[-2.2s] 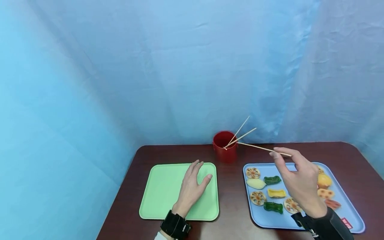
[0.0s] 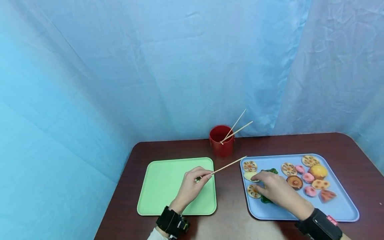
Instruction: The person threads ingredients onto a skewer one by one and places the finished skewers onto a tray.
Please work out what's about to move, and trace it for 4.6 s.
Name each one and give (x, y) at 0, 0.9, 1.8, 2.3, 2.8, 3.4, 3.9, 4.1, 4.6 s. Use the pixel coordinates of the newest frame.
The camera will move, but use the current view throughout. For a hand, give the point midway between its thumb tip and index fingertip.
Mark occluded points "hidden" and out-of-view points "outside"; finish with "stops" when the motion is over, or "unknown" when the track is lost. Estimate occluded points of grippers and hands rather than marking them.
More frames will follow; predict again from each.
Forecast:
wooden skewer: (221, 169) (216, 169) (220, 171) (224, 174) (229, 178) stops
lotus root slice: (253, 191) (253, 190) (257, 175) (261, 165) (261, 162) (258, 163) (256, 163) (255, 164) (250, 168)
left hand: (214, 174) (209, 177) (212, 178) (215, 180) (218, 184) stops
right hand: (252, 183) (251, 190) (255, 171) (264, 159) (265, 157) (263, 158) (261, 158) (259, 159) (254, 162)

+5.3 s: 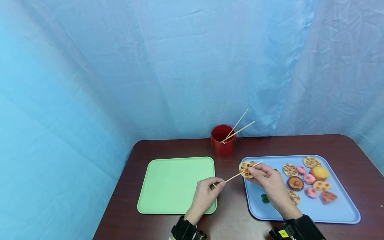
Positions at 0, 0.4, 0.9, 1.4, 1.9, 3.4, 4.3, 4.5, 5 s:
wooden skewer: (236, 175) (241, 173) (241, 172) (241, 173) (236, 172) (229, 173) stops
lotus root slice: (247, 170) (240, 173) (238, 173) (236, 176) (230, 176) (224, 177) (223, 178) stops
pale yellow vegetable wedge: (252, 177) (252, 177) (252, 177) (252, 177) (252, 177) (252, 176) (255, 170) (256, 167) (258, 163)
left hand: (225, 183) (230, 181) (231, 180) (232, 181) (226, 182) (219, 182) (218, 183) stops
right hand: (250, 166) (243, 170) (242, 170) (240, 173) (252, 166) (253, 175) (255, 169) (255, 166) (260, 160)

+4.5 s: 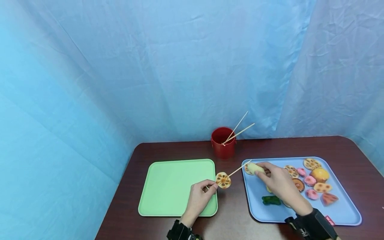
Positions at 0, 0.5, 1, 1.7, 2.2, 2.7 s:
pale yellow vegetable wedge: (256, 169) (258, 165) (260, 161) (255, 164) (246, 170) (240, 174)
right hand: (256, 168) (260, 162) (262, 158) (257, 161) (247, 168) (242, 171)

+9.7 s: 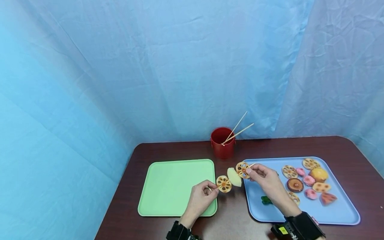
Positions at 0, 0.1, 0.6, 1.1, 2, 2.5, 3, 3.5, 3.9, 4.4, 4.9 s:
wooden skewer: (230, 179) (230, 179) (231, 179) (228, 178) (203, 181) (176, 179) (158, 181) (152, 185) stops
lotus root slice: (224, 184) (223, 184) (223, 184) (220, 182) (196, 185) (174, 183) (157, 185) (152, 186) stops
pale yellow vegetable wedge: (235, 177) (234, 177) (233, 177) (230, 176) (206, 180) (181, 175) (161, 174) (155, 177) stops
lotus root slice: (243, 170) (243, 170) (242, 170) (239, 170) (215, 175) (187, 166) (164, 165) (157, 168) stops
left hand: (219, 190) (218, 190) (218, 188) (215, 185) (191, 189) (170, 190) (156, 192) (151, 193) (151, 194) (166, 170) (207, 160)

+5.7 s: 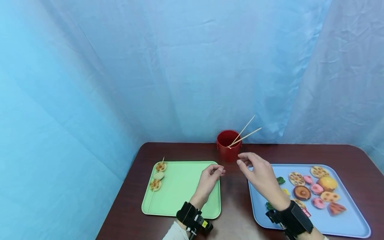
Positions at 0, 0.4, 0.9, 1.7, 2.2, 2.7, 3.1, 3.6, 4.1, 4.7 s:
wooden skewer: (229, 147) (229, 147) (234, 147) (246, 152) (224, 160) (211, 161) (206, 159) (208, 158) (210, 163) (206, 169)
left hand: (224, 167) (222, 172) (223, 173) (226, 167) (228, 162) (224, 163) (217, 164) (216, 172) (215, 176) (211, 179)
right hand: (239, 159) (230, 150) (235, 149) (269, 159) (252, 166) (242, 170) (254, 168) (266, 182) (274, 196) (275, 207)

